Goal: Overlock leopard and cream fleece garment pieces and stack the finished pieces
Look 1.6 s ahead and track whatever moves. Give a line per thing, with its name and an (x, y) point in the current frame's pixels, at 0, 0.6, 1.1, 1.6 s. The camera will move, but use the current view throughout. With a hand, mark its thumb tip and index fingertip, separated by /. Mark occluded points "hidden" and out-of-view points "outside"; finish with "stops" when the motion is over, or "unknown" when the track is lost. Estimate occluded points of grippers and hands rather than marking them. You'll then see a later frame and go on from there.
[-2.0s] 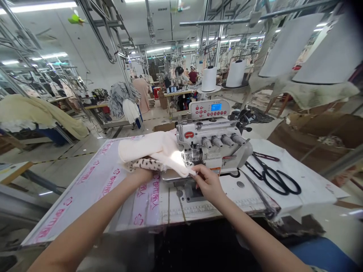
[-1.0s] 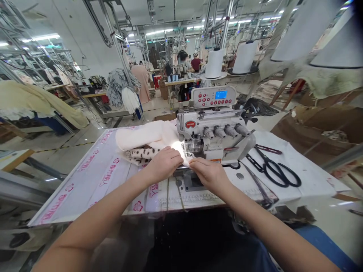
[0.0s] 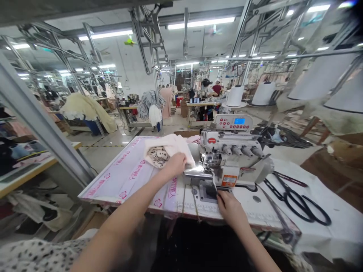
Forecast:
cream-lined leopard fleece hood: (166, 151) (160, 198) (152, 200) (142, 203)
left hand: (185, 160)/(185, 163) (175, 162)/(174, 150) unknown
right hand: (218, 196)/(216, 193) (200, 205)/(196, 202) (175, 200)/(169, 193) (160, 170)/(159, 169)

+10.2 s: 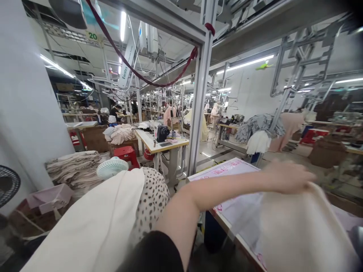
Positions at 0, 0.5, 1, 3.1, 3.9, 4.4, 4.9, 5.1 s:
plain cream fleece piece: (301, 230) outside outside outside stops
left hand: (310, 193)/(311, 190) outside outside unknown

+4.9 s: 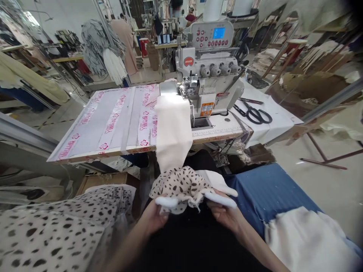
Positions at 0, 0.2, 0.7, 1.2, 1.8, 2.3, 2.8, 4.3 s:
leopard fleece piece with ears: (181, 189) (182, 187) (182, 185) (184, 186) (184, 187) (185, 191) (191, 178) (190, 179)
left hand: (166, 196)/(166, 198) (161, 196)/(162, 194) (175, 196)/(172, 190) (163, 187)/(166, 183) (164, 200)/(164, 195) (173, 197)/(174, 188) (170, 176)/(172, 166) (161, 177)/(167, 168)
right hand: (214, 193)/(216, 194) (212, 195)/(215, 195) (209, 195)/(213, 196) (210, 192)/(209, 189) (213, 191)/(215, 189) (212, 201)/(211, 194) (222, 181)/(219, 173) (223, 176)/(215, 172)

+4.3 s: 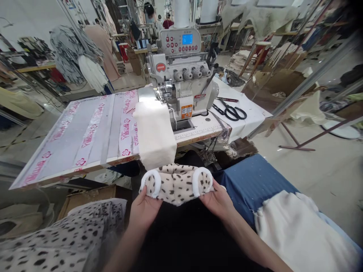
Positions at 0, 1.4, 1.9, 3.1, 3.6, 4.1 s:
leopard fleece piece with ears: (177, 184) (177, 185) (164, 184) (177, 177) (147, 148) (149, 139)
left hand: (147, 187)/(151, 176) (141, 186)/(152, 176) (179, 195)/(185, 177) (96, 159)/(96, 157) (157, 102)/(158, 107) (157, 99)/(157, 104)
right hand: (208, 176)/(200, 173) (216, 178)/(202, 175) (187, 195)/(181, 176) (224, 152)/(221, 152) (185, 177)/(184, 178) (170, 136)/(176, 138)

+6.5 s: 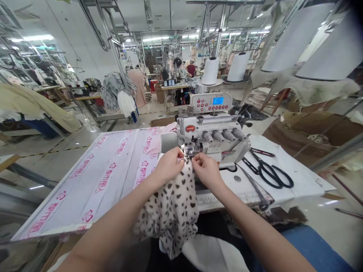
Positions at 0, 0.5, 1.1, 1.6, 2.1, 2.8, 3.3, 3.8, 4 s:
plain cream fleece piece: (203, 248) (203, 249) (202, 247) (203, 251) (202, 251) (207, 260) (207, 257) (205, 253) (205, 251)
leopard fleece piece with ears: (172, 206) (171, 206) (172, 205) (179, 208) (172, 206) (174, 204) (170, 199) (171, 194) (169, 192)
left hand: (181, 160)/(182, 160) (180, 160)/(182, 159) (178, 157)/(180, 156) (187, 174)/(193, 168) (184, 167)/(190, 165) (175, 152)/(175, 155) (175, 140)/(177, 142) (172, 134)/(176, 132) (170, 129)/(175, 126)
right hand: (194, 161)/(194, 164) (192, 159)/(195, 163) (195, 180)/(195, 179) (196, 210)/(210, 222) (193, 210)/(202, 218) (199, 218)/(213, 230) (195, 208)/(205, 218) (194, 195)/(201, 204) (191, 189)/(198, 196)

